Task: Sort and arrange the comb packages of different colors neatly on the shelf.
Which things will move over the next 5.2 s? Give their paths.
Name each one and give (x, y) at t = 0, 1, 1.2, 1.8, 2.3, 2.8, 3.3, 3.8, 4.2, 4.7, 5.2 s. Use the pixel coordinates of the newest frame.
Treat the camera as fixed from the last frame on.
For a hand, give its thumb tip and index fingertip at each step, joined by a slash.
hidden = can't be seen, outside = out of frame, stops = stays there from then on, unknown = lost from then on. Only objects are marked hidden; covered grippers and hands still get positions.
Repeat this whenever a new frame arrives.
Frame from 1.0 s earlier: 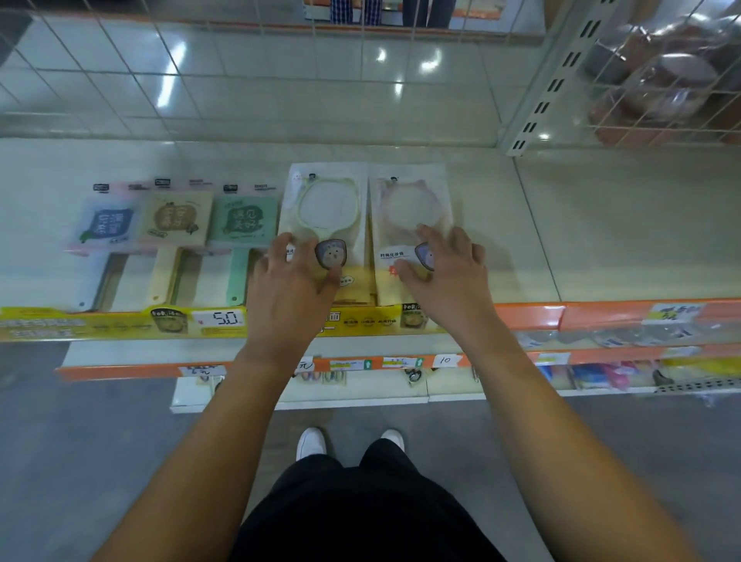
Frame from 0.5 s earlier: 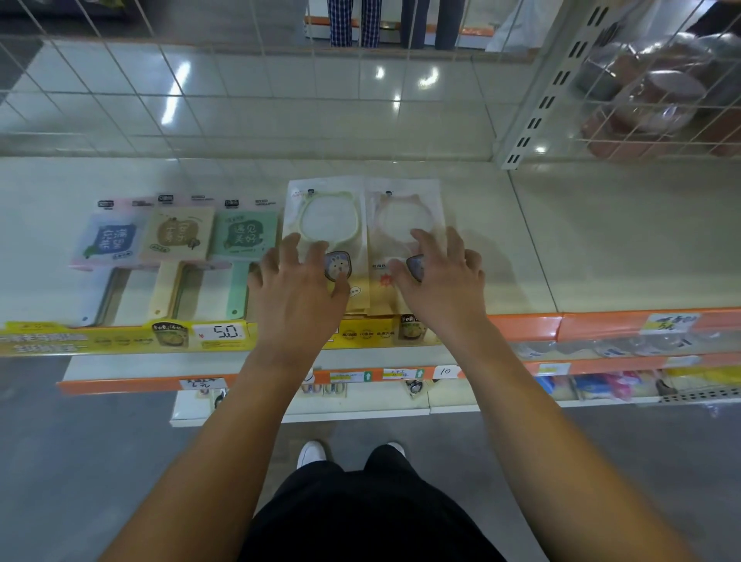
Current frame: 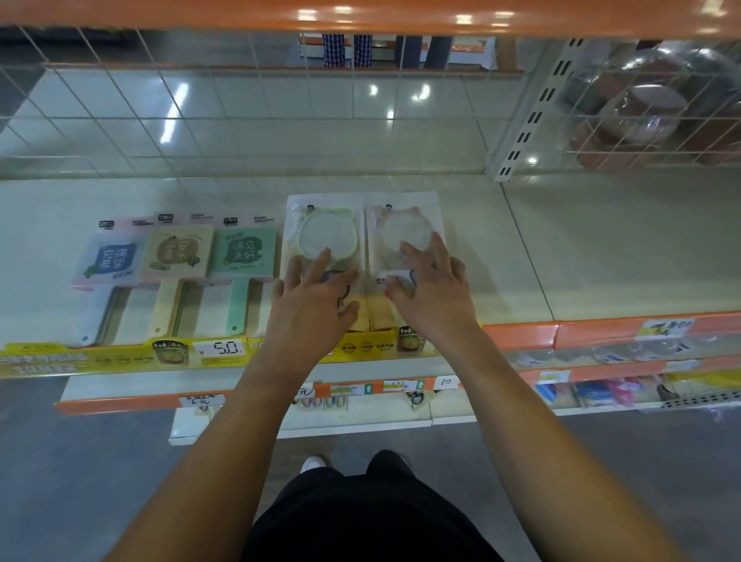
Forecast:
left hand: (357, 300)/(355, 266) (352, 308)/(342, 279) (353, 317)/(344, 289) (356, 304)/(349, 276) (342, 297)/(328, 265) (223, 300)/(213, 271) (136, 298)/(136, 268) (142, 276)/(146, 264) (145, 277)/(149, 267) (137, 267)/(148, 240) (209, 268)/(221, 258)
right hand: (389, 277)/(402, 241) (397, 288)/(407, 258) (386, 296)/(400, 264) (382, 283)/(390, 252) (364, 269)/(380, 231) (252, 276)/(262, 247) (204, 293)/(210, 267) (201, 280)/(208, 261) (204, 284)/(207, 260) (225, 276)/(220, 242) (255, 281)/(253, 267)

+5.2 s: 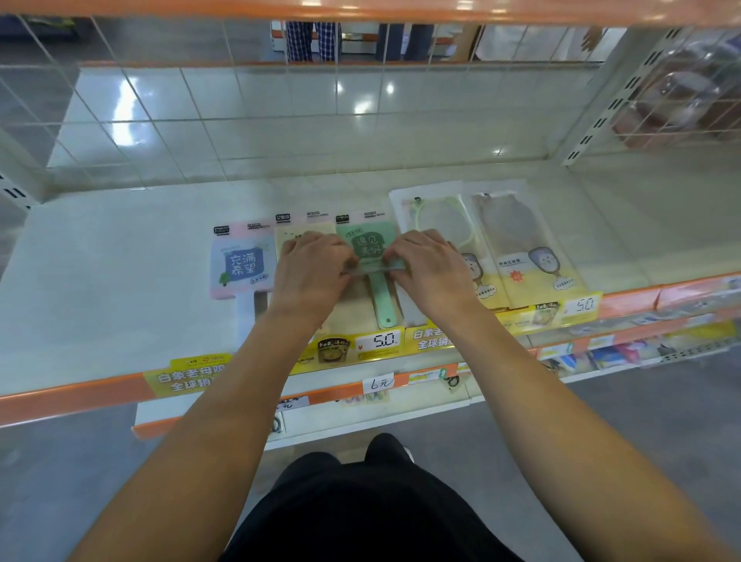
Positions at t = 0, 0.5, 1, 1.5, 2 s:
left hand: (352, 265)/(356, 255) (347, 268)/(354, 248) (424, 288)/(422, 265) (493, 278)/(467, 248) (491, 286)/(470, 253)
right hand: (391, 274)/(388, 261) (396, 274)/(390, 254) (488, 272)/(479, 259) (532, 260)/(529, 242) (521, 270)/(527, 248)

